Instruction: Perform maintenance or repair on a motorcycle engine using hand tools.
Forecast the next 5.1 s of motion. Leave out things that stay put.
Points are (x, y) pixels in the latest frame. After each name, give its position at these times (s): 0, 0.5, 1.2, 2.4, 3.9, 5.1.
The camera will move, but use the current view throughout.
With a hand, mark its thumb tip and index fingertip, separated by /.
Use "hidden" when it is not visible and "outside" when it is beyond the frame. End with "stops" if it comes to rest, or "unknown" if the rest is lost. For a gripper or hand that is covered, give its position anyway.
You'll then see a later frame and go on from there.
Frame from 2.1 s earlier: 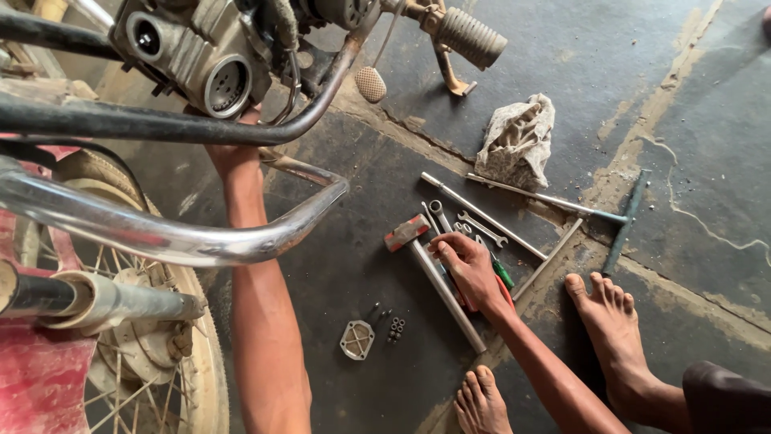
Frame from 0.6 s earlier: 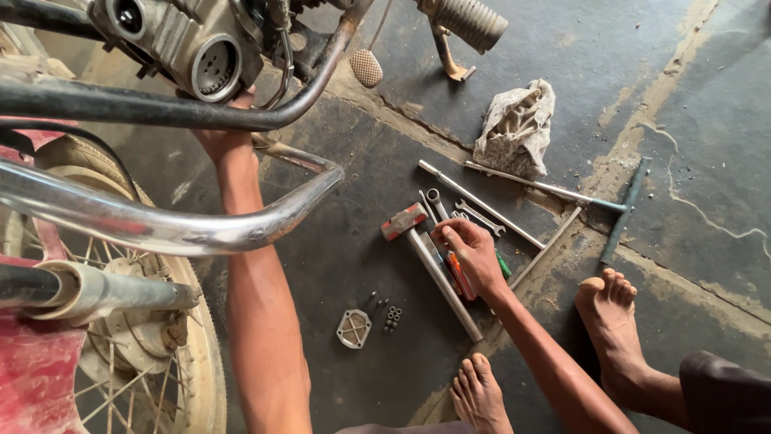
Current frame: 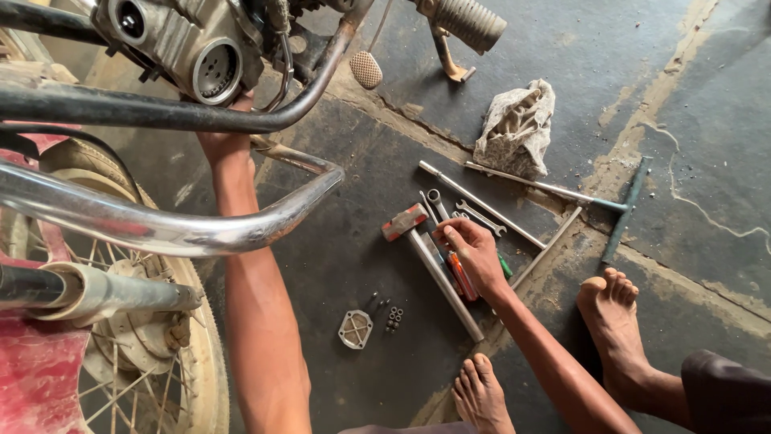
left hand: (255, 92)/(201, 69) (255, 91)/(205, 66) (255, 91)/(197, 68) (254, 94)/(196, 67) (254, 92)/(200, 69) (261, 101)/(248, 78)
right hand: (447, 230)/(438, 230) (447, 230)/(438, 230) (422, 209)/(414, 210) (280, 82)/(298, 79) (280, 83)/(297, 82) (287, 86)/(301, 86)

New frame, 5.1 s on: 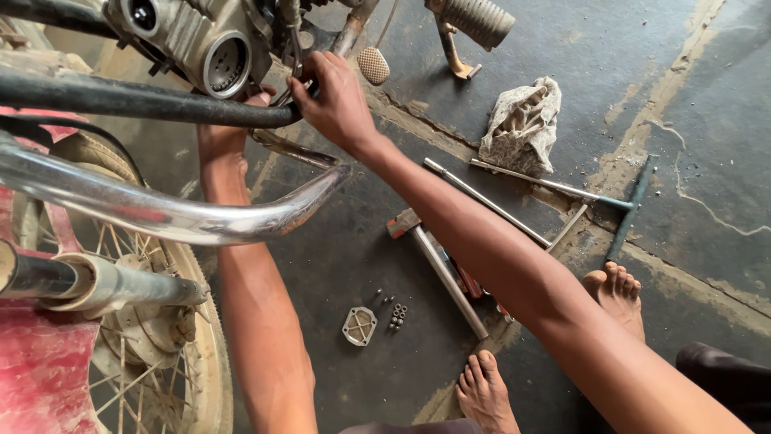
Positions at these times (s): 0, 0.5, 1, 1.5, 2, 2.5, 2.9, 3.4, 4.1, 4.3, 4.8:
sleeved looped engine cable: (295, 40) (294, 37) (296, 40) (306, 33) (310, 36) (306, 33) (327, 44) (356, 59) hidden hidden hidden
left hand: (265, 98)/(253, 74) (248, 97)/(237, 79) (253, 100)/(237, 77) (250, 95)/(231, 69) (260, 94)/(243, 73) (262, 92)/(219, 64) (262, 89)/(242, 65) (260, 93)/(235, 71) (244, 196)/(212, 176) (274, 247)/(246, 220) (289, 242)/(270, 231)
right hand: (291, 83)/(305, 83) (278, 85)/(265, 77) (275, 95)/(252, 88) (311, 94)/(289, 75) (306, 67)/(309, 53) (304, 53)/(318, 55) (310, 54)/(320, 37) (366, 42)/(367, 45) (394, 112)/(399, 121) (405, 234)/(393, 228) (400, 284)/(389, 274)

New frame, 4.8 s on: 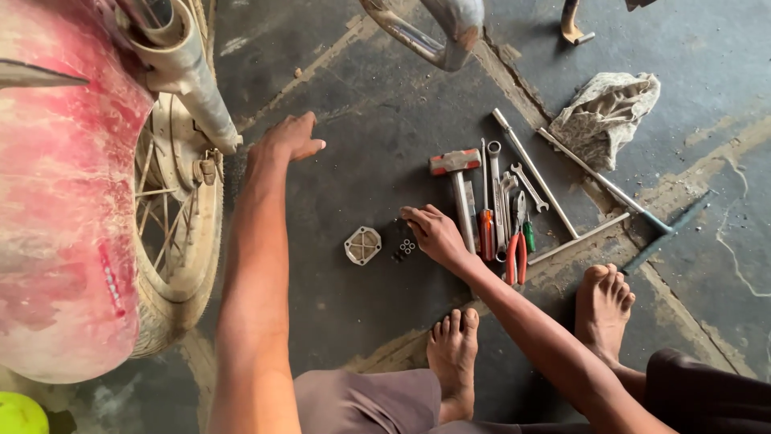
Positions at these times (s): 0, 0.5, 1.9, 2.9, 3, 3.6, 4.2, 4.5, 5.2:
green-handled screwdriver: (528, 230) (528, 230) (528, 230) (528, 230) (528, 230) (528, 230) hidden hidden outside
left hand: (320, 145)/(305, 128) (327, 148)/(316, 127) outside outside outside unknown
right hand: (408, 224)/(402, 210) (441, 200)/(441, 175) (441, 182)/(449, 155) (529, 145)/(532, 146) (523, 164)/(525, 162) (520, 184)/(508, 181) (536, 251)/(543, 248) (528, 244)/(540, 238) outside

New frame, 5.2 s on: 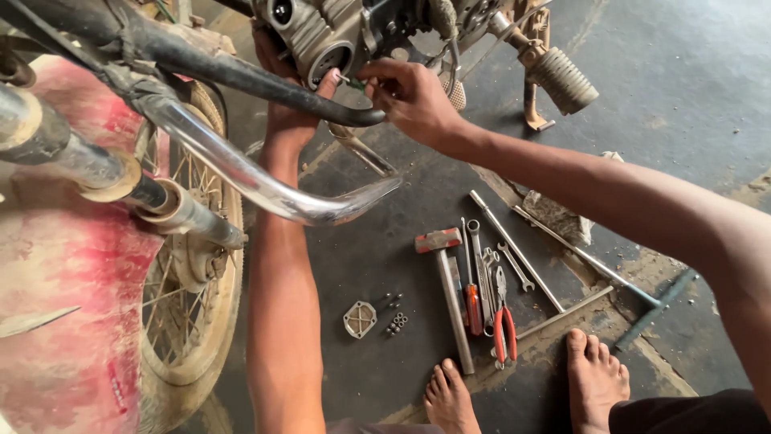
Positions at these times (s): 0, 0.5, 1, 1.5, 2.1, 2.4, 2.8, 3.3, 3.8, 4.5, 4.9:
green-handled screwdriver: (355, 83) (346, 71) (348, 66) (354, 62) (350, 63) (350, 60) (345, 60) (347, 61) (355, 59) (360, 63) (355, 48)
left hand: (338, 73)/(256, 24) (340, 75)/(260, 28) (341, 71)/(261, 24) (339, 69)/(270, 26) (341, 66)/(266, 17) (342, 64)/(268, 16) (341, 70)/(315, 53) (340, 65)/(280, 19) (344, 68)/(270, 26) (346, 65)/(269, 22) (348, 61)/(272, 20)
right hand: (368, 95)/(355, 79) (357, 69)/(346, 60) (359, 66)/(348, 58) (366, 64)/(356, 55) (365, 65)/(359, 55) (364, 66)/(358, 54) (354, 70)/(348, 59) (353, 69)/(352, 59) (364, 67)/(363, 56) (361, 74)/(363, 61) (358, 65)/(358, 56)

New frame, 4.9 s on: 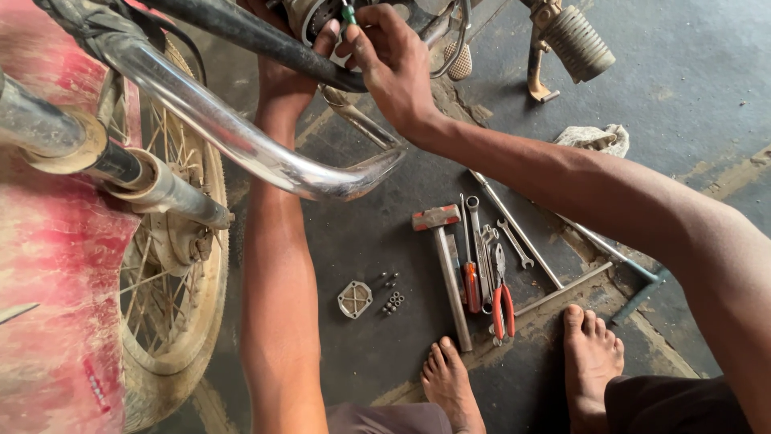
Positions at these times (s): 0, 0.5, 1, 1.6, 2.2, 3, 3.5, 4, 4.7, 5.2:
green-handled screwdriver: (348, 14) (322, 26) (331, 16) (338, 13) (342, 14) hidden hidden hidden hidden hidden
left hand: (338, 31)/outside (329, 29)/outside (327, 21)/outside (332, 21)/outside (333, 20)/(305, 0) (330, 26)/(293, 12) (326, 21)/(303, 4) (323, 17)/(307, 10) (317, 14)/(300, 9) (317, 14)/(302, 10)
right hand: (350, 35)/(350, 25) (326, 35)/(330, 29) (341, 24)/(337, 16) (347, 16)/(342, 8) (354, 10)/(349, 10) (333, 29)/(335, 29) (338, 17)/(345, 21) unknown

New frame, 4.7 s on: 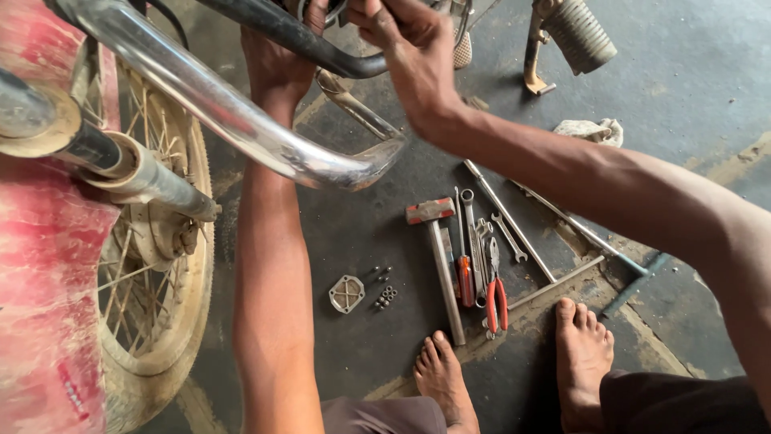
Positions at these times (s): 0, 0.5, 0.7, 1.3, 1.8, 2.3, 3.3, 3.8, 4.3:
green-handled screwdriver: hidden hidden (350, 2) (358, 5) (346, 3) (347, 8) (350, 18) (345, 11) hidden
left hand: (327, 0)/outside (327, 1)/outside outside (328, 5)/(309, 4) (334, 9)/(307, 9) (333, 12)/(312, 10) (325, 16)/(309, 21) (324, 20)/outside (331, 13)/(315, 3)
right hand: (370, 9)/outside (356, 12)/outside (362, 16)/outside (365, 15)/outside (358, 17)/outside (364, 11)/(351, 3) (350, 27)/(344, 22) (343, 18)/(331, 7) (357, 9)/(373, 31)

